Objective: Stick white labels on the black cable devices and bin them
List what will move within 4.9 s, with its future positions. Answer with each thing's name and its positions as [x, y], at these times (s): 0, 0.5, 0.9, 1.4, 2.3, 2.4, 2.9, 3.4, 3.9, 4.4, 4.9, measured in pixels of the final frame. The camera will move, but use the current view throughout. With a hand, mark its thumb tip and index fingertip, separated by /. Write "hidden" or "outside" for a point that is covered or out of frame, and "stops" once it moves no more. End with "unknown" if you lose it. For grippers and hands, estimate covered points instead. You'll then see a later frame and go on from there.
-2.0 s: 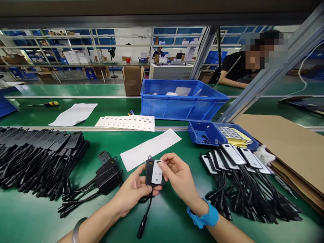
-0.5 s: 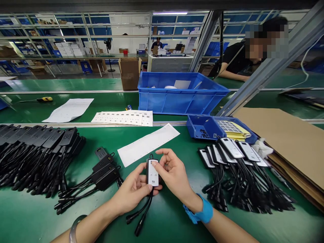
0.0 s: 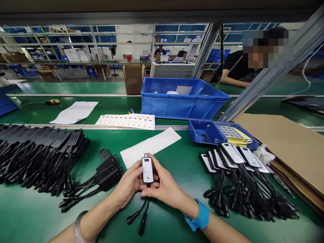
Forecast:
black cable device: [147, 170] [146, 168] [200, 138] [253, 156] hidden hidden hidden hidden hidden hidden hidden
white label: [147, 170] [146, 168] [200, 138] [253, 156] hidden hidden hidden hidden hidden hidden hidden
empty white backing strip: [151, 147] [151, 147] [151, 147] [151, 147] [171, 87] [173, 79] hidden hidden hidden hidden hidden
strip of white labels: [127, 121] [127, 121] [127, 121] [127, 121] [127, 121] [127, 121] [127, 121] [125, 117] [144, 162] [158, 145] [132, 171]
small bunch of black cable devices: [107, 173] [107, 173] [107, 173] [107, 173] [107, 173] [105, 168] [91, 149] [89, 154] stops
left hand: [147, 167]/[151, 162] [148, 166]/[147, 159] [144, 165]/[147, 158] [143, 177]/[150, 171] [138, 186]/[150, 168] [132, 184]/[147, 166] [105, 153]/[119, 144] [121, 154]/[128, 146] [125, 153]/[130, 147] [116, 147]/[121, 148] [142, 179]/[144, 178]
right hand: [141, 191]/[145, 154] [148, 172]/[147, 154] [201, 148]/[198, 135] [208, 146]/[204, 138] unknown

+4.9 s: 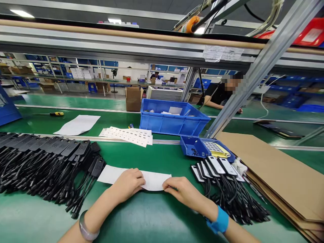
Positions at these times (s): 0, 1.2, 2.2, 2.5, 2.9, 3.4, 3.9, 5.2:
strip of white labels: [135, 178] [139, 182] [142, 179] [142, 177] [144, 174] [140, 173] [136, 173] [142, 174]
left hand: [142, 188]/[144, 187] [141, 183]/[141, 189] [138, 184]/[138, 187] [136, 179]/[134, 185] [134, 176]/[131, 181] [125, 176]/[124, 180] [120, 177]/[117, 181] [127, 175]/[125, 179]
right hand: [166, 188]/[164, 193] [165, 185]/[166, 190] [156, 184]/[158, 187] [154, 182]/[156, 185] [151, 179]/[153, 181] [149, 178]/[151, 180] [149, 179]/[151, 180] [159, 173]/[160, 175]

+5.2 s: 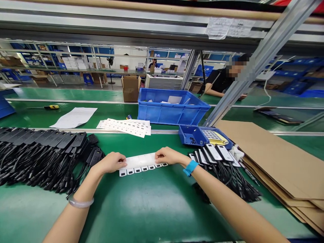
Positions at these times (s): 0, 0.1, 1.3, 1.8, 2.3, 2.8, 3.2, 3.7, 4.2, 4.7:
strip of white labels: [140, 163] [140, 164] [145, 147] [144, 149] [138, 139] stops
black cable device: hidden hidden hidden hidden hidden [97, 140] [136, 159] [150, 167] [152, 169] [153, 170]
white label: hidden hidden hidden hidden [178, 133] [160, 149] [157, 155] [153, 165] [154, 168] [154, 169]
left hand: [126, 164]/[123, 169] [124, 165]/[123, 169] [121, 157]/[120, 152] [116, 147]/[111, 139] [109, 150]/[104, 140] [103, 144]/[98, 142] [144, 165]/[139, 153] [156, 178]/[152, 164] [157, 181]/[154, 167] [158, 178]/[154, 168]
right hand: [157, 162]/[158, 164] [159, 162]/[159, 163] [162, 152]/[166, 153] [175, 144]/[174, 144] [187, 134]/[187, 134] [168, 147]/[167, 148] [164, 151]/[163, 154] [155, 158]/[157, 162] [153, 161]/[155, 164] [154, 162]/[156, 165]

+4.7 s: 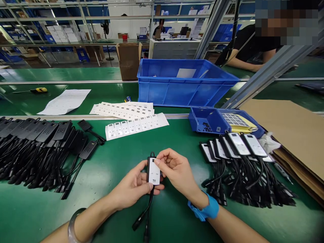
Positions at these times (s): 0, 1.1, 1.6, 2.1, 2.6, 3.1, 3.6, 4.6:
black cable device: [153, 171] [151, 170] [147, 166] [159, 157] [180, 158] [200, 159] stops
white label: [154, 171] [151, 170] [147, 166] [159, 157] [180, 158] [200, 159] stops
black cable device: [85, 126] [85, 126] [85, 126] [85, 126] [85, 126] [85, 126] [92, 132] [131, 147]
white label: hidden hidden hidden hidden hidden [169, 113] [154, 145] [156, 156]
left hand: [159, 183]/[156, 163] [150, 164]/[156, 163] [150, 164]/[149, 157] [143, 158]/[144, 145] [132, 150]/[129, 136] [131, 151]/[128, 136] [101, 136]/[99, 138] [134, 153]/[133, 150]
right hand: [154, 159]/[157, 162] [149, 166]/[150, 151] [151, 165]/[145, 150] [161, 165]/[156, 145] [161, 122]/[160, 119] [172, 109]/[172, 113] [164, 141]/[164, 143] [166, 149]/[165, 150]

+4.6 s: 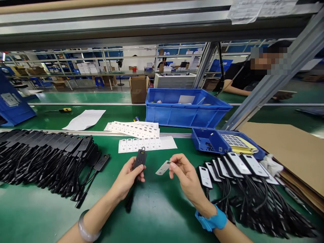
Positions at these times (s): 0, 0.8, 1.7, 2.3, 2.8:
black cable device: [140, 161] [158, 180] [159, 180] [156, 175] [154, 178]
white label: [163, 168] [159, 181] [161, 182] [156, 176] [154, 178]
left hand: [145, 164]/[143, 163] [165, 192]/[161, 177] [165, 189]/[161, 178] [155, 172]/[159, 174] [158, 174]/[156, 171]
right hand: [171, 161]/[170, 163] [161, 168]/[162, 172] [161, 169]/[163, 172] [152, 183]/[154, 164] [156, 177]/[153, 161]

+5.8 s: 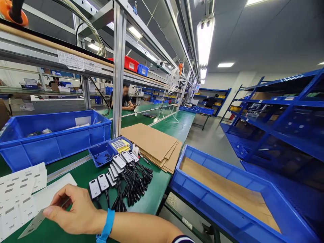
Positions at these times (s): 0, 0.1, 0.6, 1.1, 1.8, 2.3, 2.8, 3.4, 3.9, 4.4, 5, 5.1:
strip of white labels: [33, 206] [33, 206] [33, 206] [33, 206] [33, 206] [33, 206] [33, 206] [33, 206] [33, 206] [15, 226] outside outside
black cable device: hidden hidden outside outside outside outside outside outside [45, 226] hidden hidden hidden
white label: [33, 223] [38, 225] [29, 237] outside outside outside outside outside [63, 216] hidden hidden hidden
white label: hidden hidden hidden hidden hidden hidden hidden hidden hidden hidden [25, 200] [19, 212]
right hand: [31, 221]/[52, 208] [30, 221]/[52, 206] [42, 219]/[49, 219] outside outside outside outside outside [60, 234]/[59, 206] [51, 202]/[53, 200] [32, 189]/[40, 190] [29, 199]/[42, 196]

